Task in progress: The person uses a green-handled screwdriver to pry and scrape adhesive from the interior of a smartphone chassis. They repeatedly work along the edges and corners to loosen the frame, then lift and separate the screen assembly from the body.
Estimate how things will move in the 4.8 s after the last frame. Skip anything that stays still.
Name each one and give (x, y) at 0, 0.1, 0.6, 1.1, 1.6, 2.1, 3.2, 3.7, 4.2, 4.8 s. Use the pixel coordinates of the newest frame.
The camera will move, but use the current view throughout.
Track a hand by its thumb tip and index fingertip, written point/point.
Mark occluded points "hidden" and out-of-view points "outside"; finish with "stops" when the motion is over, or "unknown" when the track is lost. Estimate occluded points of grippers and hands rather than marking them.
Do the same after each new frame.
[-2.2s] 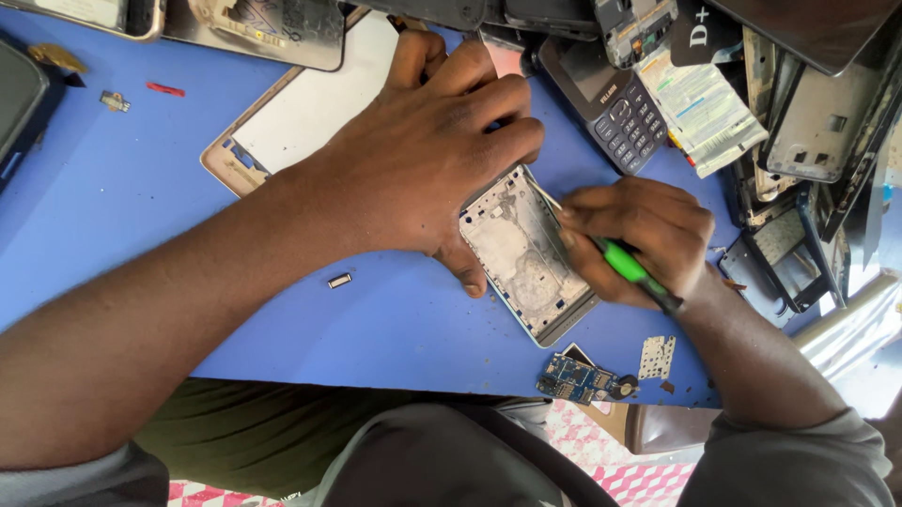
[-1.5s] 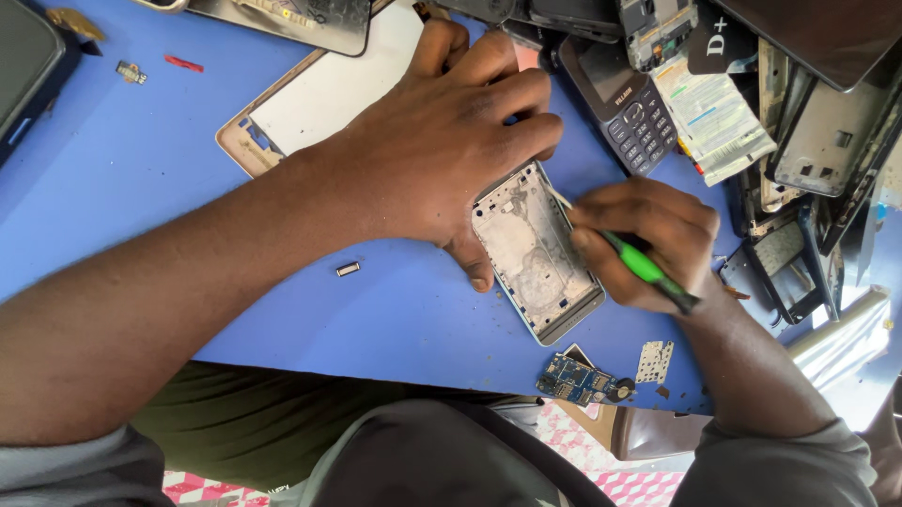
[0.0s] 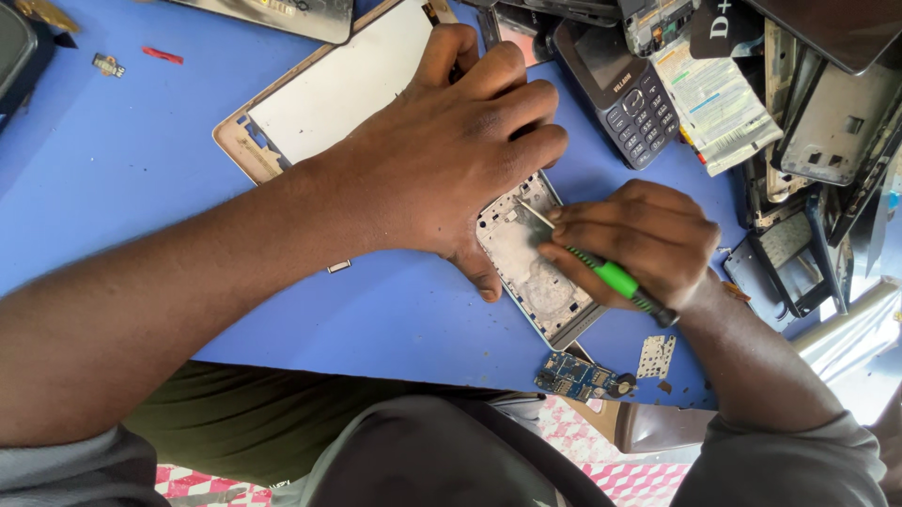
green-handled screwdriver: (603, 269) (625, 259) (644, 255) (683, 226) (685, 218) (669, 268) (578, 296) (578, 297) (578, 296) (626, 304)
smartphone chassis: (536, 251) (536, 252) (539, 263) (534, 275) (534, 276) (536, 279) (533, 277) (533, 278) (533, 276) (541, 263)
left hand: (471, 299)/(530, 151) (471, 299)/(532, 150) (475, 311)/(536, 167) (476, 311)/(559, 210) (477, 307)/(554, 217) (480, 306)/(548, 214) (481, 320)/(526, 180) (482, 317)/(520, 189) (481, 316)/(519, 189) (485, 301)/(552, 174)
right hand: (549, 239)/(569, 230) (558, 235)/(579, 226) (577, 227)/(599, 216) (630, 229)/(623, 205) (634, 216)/(626, 204) (601, 246)/(613, 234) (549, 286)/(564, 278) (542, 285)/(563, 279) (542, 286)/(563, 274) (578, 278)/(599, 259)

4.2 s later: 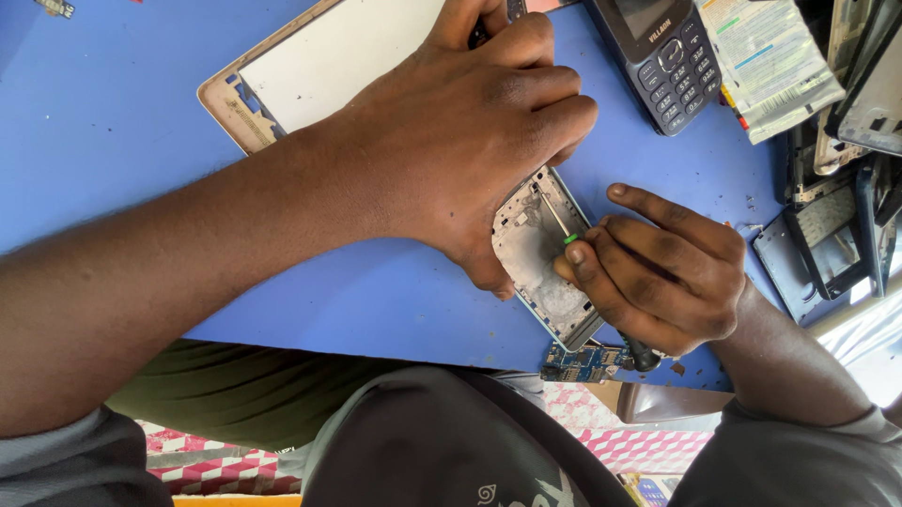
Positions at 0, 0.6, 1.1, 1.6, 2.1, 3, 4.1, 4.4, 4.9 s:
green-handled screwdriver: (589, 270) (639, 279) (641, 279) (643, 279) (622, 293) (577, 278) (579, 275) (580, 275) (605, 255)
smartphone chassis: (543, 248) (552, 235) (635, 170) (593, 171) (616, 139) (621, 114) (621, 101) (621, 99) (645, 68)
left hand: (487, 288)/(531, 155) (491, 273)/(568, 138) (584, 194)/(532, 155) (556, 147)/(505, 128) (569, 133)/(506, 128) (568, 111)/(495, 129) (569, 95)/(489, 124) (563, 94)/(488, 126) (605, 86)/(520, 113)
right hand: (551, 258)/(574, 247) (589, 251)/(613, 231) outside/(901, 123) (598, 248)/(611, 236) (573, 251)/(582, 243) (547, 261)/(569, 277) (549, 258)/(573, 277) (547, 259)/(573, 275) (581, 240)/(592, 248)

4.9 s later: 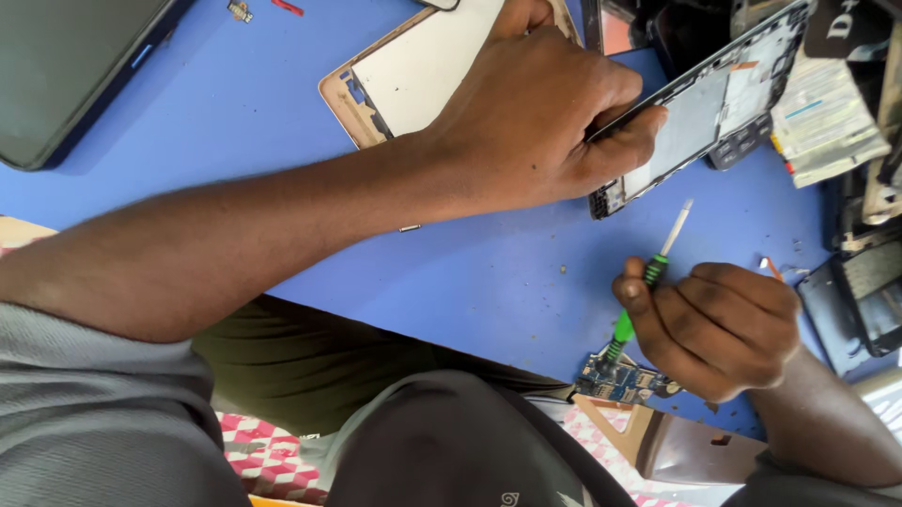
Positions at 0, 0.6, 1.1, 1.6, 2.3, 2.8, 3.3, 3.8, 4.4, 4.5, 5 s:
green-handled screwdriver: (643, 292) (646, 294) (622, 271) (626, 268) (626, 267) (631, 267) (644, 255) (668, 270) (660, 273) (656, 274) (722, 254)
smartphone chassis: (699, 117) (700, 108) (693, 108) (695, 102) (692, 103) (693, 102) (696, 93) (694, 97) (691, 109) (690, 113) (687, 171)
left hand: (659, 130)/(575, 147) (651, 125)/(572, 148) (656, 120)/(571, 153) (655, 116)/(574, 151) (656, 107)/(574, 151) (654, 101)/(566, 149) (654, 91)/(563, 139) (652, 103)/(569, 144) (651, 124)/(582, 155) (648, 127)/(582, 159) (651, 183)/(590, 183)
right hand: (619, 274)/(630, 283) (614, 266)/(636, 274) (603, 252)/(618, 278) (605, 253)/(624, 282) (608, 249)/(619, 275) (612, 246)/(621, 279) (621, 236)/(635, 257) (636, 237)/(669, 205) (625, 240)/(656, 206) (626, 241)/(656, 207) (689, 210)/(721, 174)

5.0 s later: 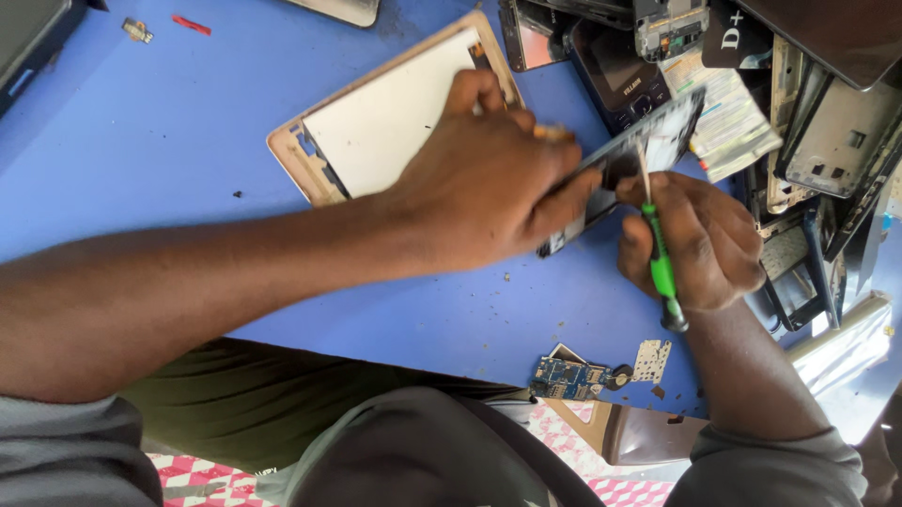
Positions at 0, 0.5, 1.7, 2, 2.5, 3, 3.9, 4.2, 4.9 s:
green-handled screwdriver: (657, 246) (644, 274) (725, 211) (731, 219) (717, 202) (720, 222) (655, 243) (655, 251) (670, 230)
smartphone chassis: (620, 170) (616, 152) (600, 214) (589, 239) (576, 247) (561, 255) (556, 229) (566, 216) (577, 189)
left hand: (589, 184)/(533, 187) (579, 162)/(525, 178) (552, 244)/(492, 232) (534, 276)/(472, 254) (529, 264)/(469, 240) (510, 266)/(467, 237) (509, 229)/(464, 212) (518, 216)/(477, 204) (530, 194)/(484, 188)
right hand: (625, 208)/(650, 172) (611, 256)/(623, 213) (678, 174)/(687, 165) (685, 167)/(700, 171) (680, 149)/(689, 132) (661, 176)/(678, 173) (594, 205)/(619, 217) (592, 210)/(619, 232) (584, 206)/(644, 203)

